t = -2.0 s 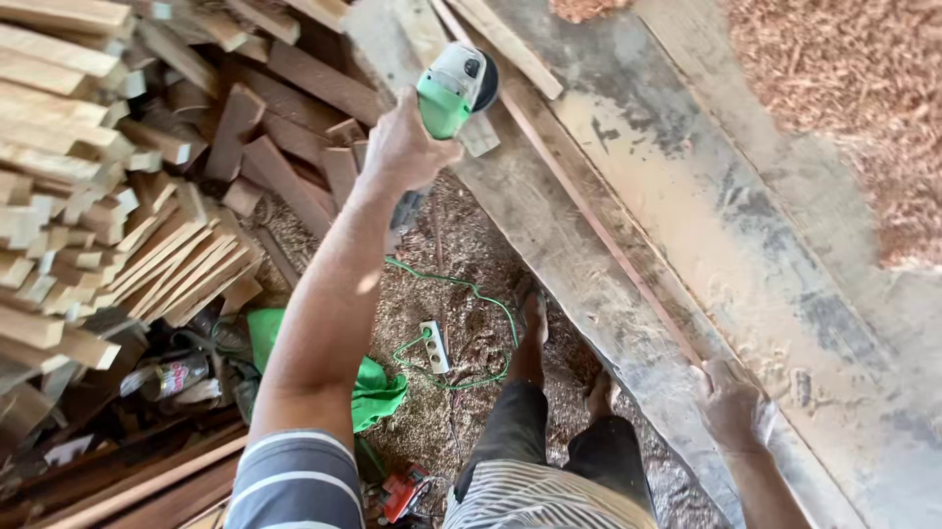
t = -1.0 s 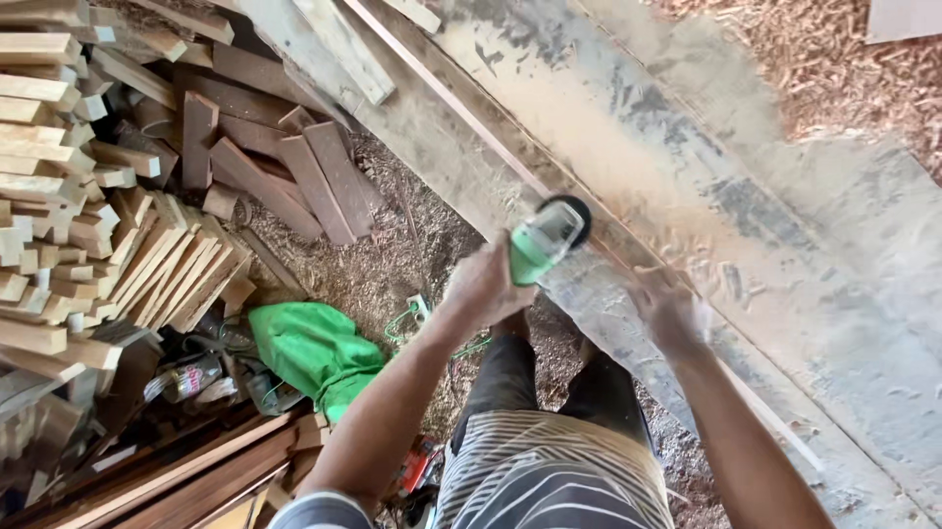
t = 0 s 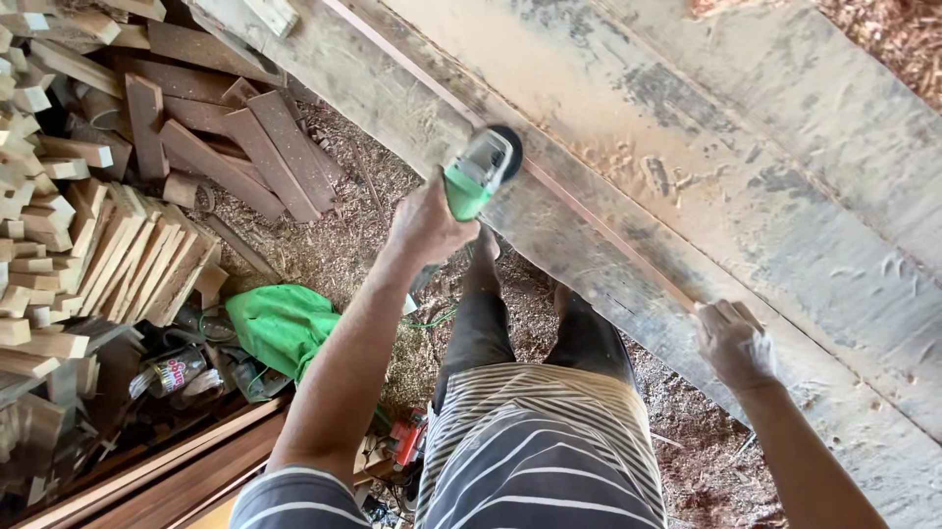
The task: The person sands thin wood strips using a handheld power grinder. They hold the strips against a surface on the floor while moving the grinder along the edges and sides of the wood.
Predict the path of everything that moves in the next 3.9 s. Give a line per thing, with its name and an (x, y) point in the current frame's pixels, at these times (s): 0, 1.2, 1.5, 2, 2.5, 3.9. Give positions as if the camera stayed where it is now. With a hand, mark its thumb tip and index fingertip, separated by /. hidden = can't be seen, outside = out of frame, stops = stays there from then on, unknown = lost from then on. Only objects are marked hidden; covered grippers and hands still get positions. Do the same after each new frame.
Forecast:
green and silver angle grinder: (471, 182) (492, 213) (554, 259) (642, 342) (608, 310) (678, 380)
long thin wood strip: (537, 173) (587, 209) (601, 224) (600, 235) (624, 256) (599, 237)
left hand: (478, 224)/(442, 147) (496, 254)/(462, 204) (558, 300)/(529, 258) (644, 387)/(621, 329) (608, 351)/(584, 310) (687, 422)/(655, 380)
right hand: (699, 316)/(697, 308) (741, 350)/(740, 352) (742, 352)/(743, 359) (737, 360)/(741, 353) (746, 365)/(746, 366) (620, 255)/(625, 254)

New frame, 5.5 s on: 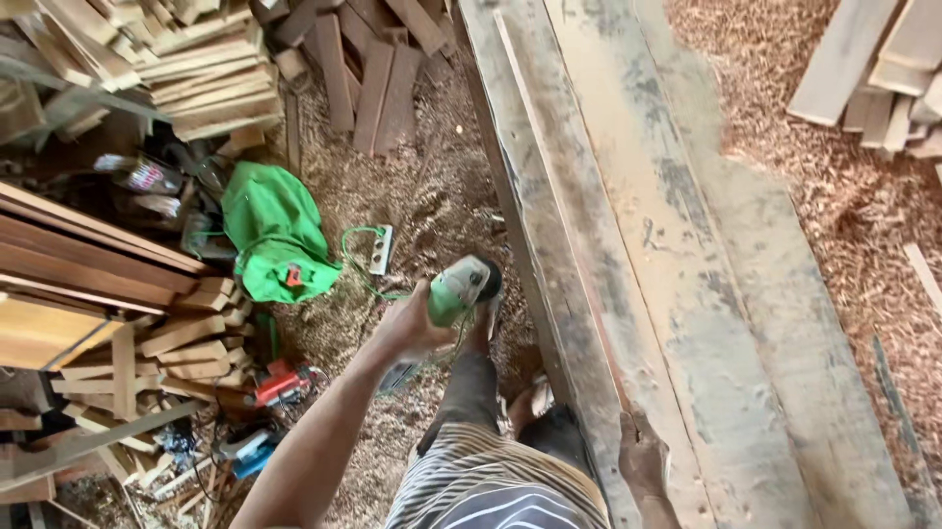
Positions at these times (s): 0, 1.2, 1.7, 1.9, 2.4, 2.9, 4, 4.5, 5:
green and silver angle grinder: (449, 298) (463, 16) (488, 75) (487, 128) (431, 155) (462, 47) (463, 6) (454, 1) (469, 39)
long thin wood strip: (571, 242) hidden (555, 275) (554, 267) (565, 267) (549, 239) hidden hidden hidden
left hand: (449, 335)/(437, 302) (453, 44)/(447, 16) (479, 103)/(478, 74) (484, 159)/(478, 120) (439, 184)/(412, 149) (461, 82)/(449, 44) (464, 41)/(453, 12) (458, 36)/(445, 6) (464, 65)/(455, 38)

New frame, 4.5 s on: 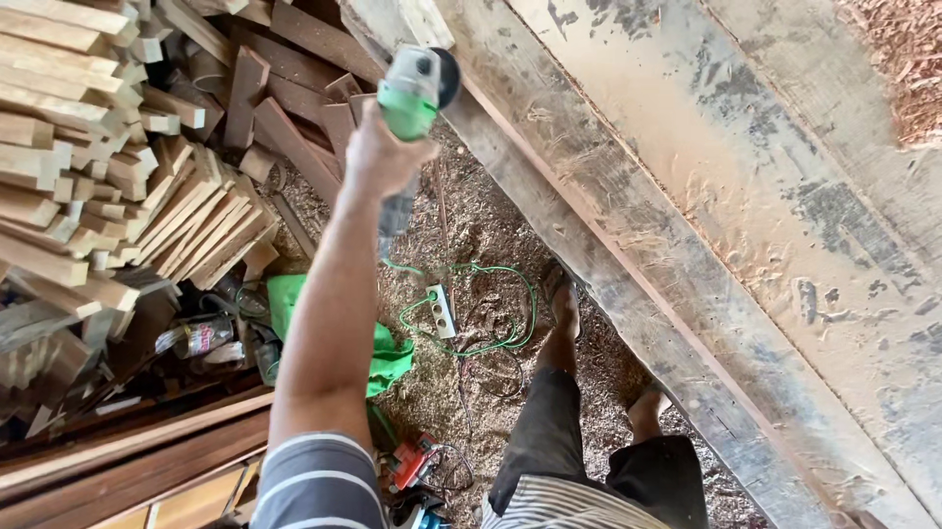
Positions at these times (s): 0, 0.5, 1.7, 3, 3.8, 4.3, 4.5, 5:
green and silver angle grinder: (408, 106) (452, 151) (651, 415) (516, 155) (652, 328) (635, 345) (565, 265) (580, 273)
long thin wood strip: hidden hidden (668, 296) (641, 263) (677, 304) (676, 312) (659, 291) (676, 303)
left hand: (435, 152)/(398, 115) (464, 193)/(433, 153) (653, 463)/(624, 402) (523, 198)/(500, 146) (649, 374)/(633, 313) (641, 402)/(623, 349) (582, 314)/(551, 264) (598, 318)/(565, 274)

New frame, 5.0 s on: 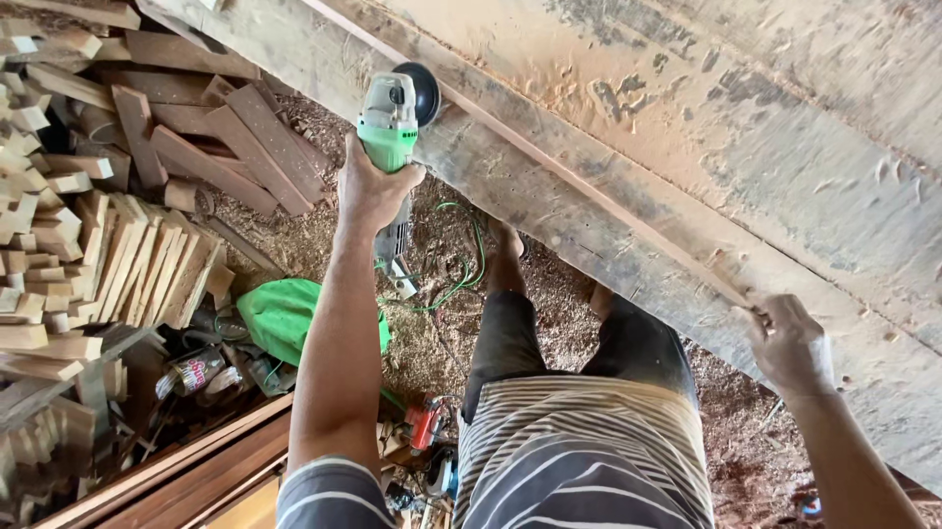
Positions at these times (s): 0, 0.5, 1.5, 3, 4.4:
green and silver angle grinder: (387, 137) (439, 168) (522, 236) (601, 290) (638, 307)
long thin wood strip: (552, 165) (551, 169) (567, 186) (518, 153) (576, 187)
left hand: (419, 173)/(380, 146) (457, 208)/(421, 171) (550, 269)/(510, 239) (617, 327)/(575, 296) (647, 350)/(611, 313)
right hand: (741, 313)/(757, 300) (742, 303)/(742, 304) (725, 301)/(725, 301) (538, 195)/(557, 183) (545, 175)/(554, 177)

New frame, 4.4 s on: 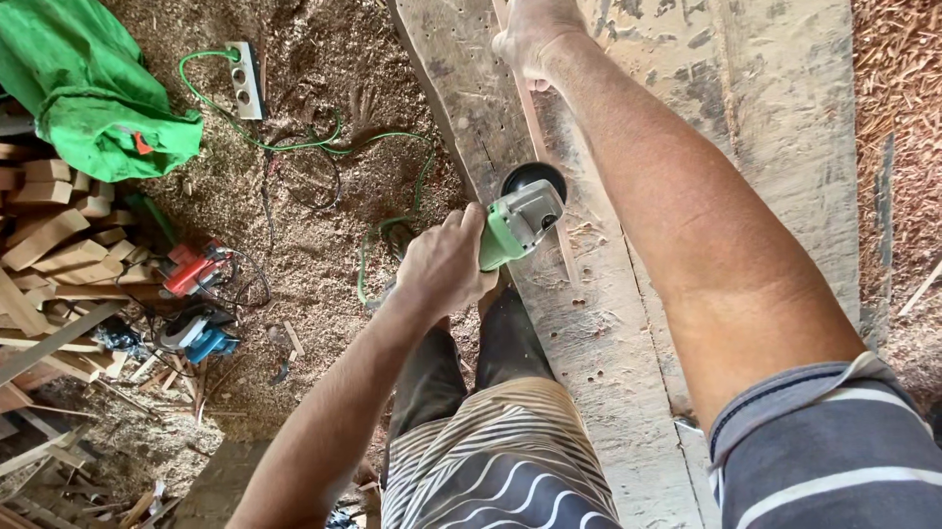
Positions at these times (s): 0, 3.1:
green and silver angle grinder: (506, 234) outside
left hand: (490, 277)/(479, 226) outside
right hand: (500, 44)/(509, 51) (191, 83)/(192, 107)

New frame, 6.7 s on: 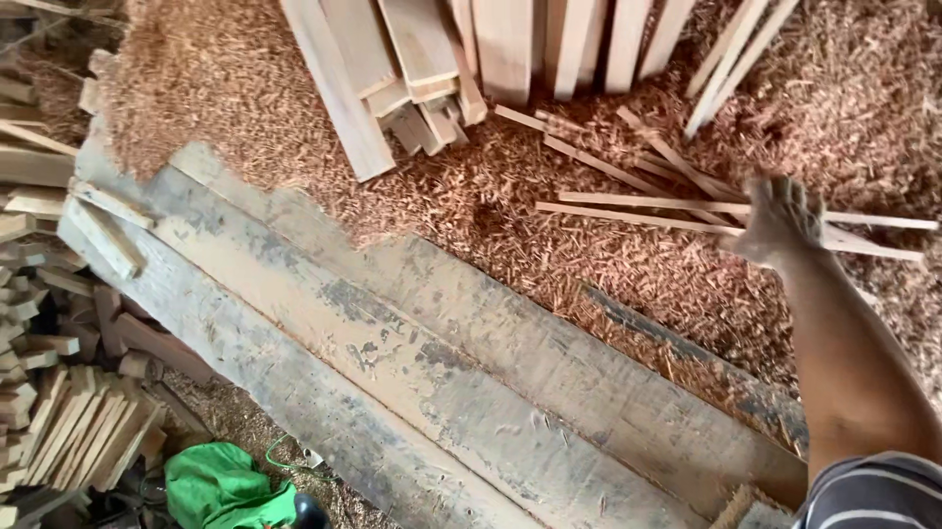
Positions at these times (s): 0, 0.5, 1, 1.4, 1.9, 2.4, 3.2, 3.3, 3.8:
bundle of thin wood strips: (714, 210) (741, 213) (691, 317) (514, 391) (541, 388) (546, 342) stops
short thin wood strip: hidden hidden hidden hidden hidden (240, 440) (179, 415) (180, 414) (186, 409)
right hand: (705, 245)/(745, 179) (763, 243)/(759, 207) (689, 391)/(690, 345) (478, 468)/(496, 446) outside/(574, 528) outside (225, 470)/(227, 479) (226, 467)/(224, 479) (229, 470)/(237, 470)

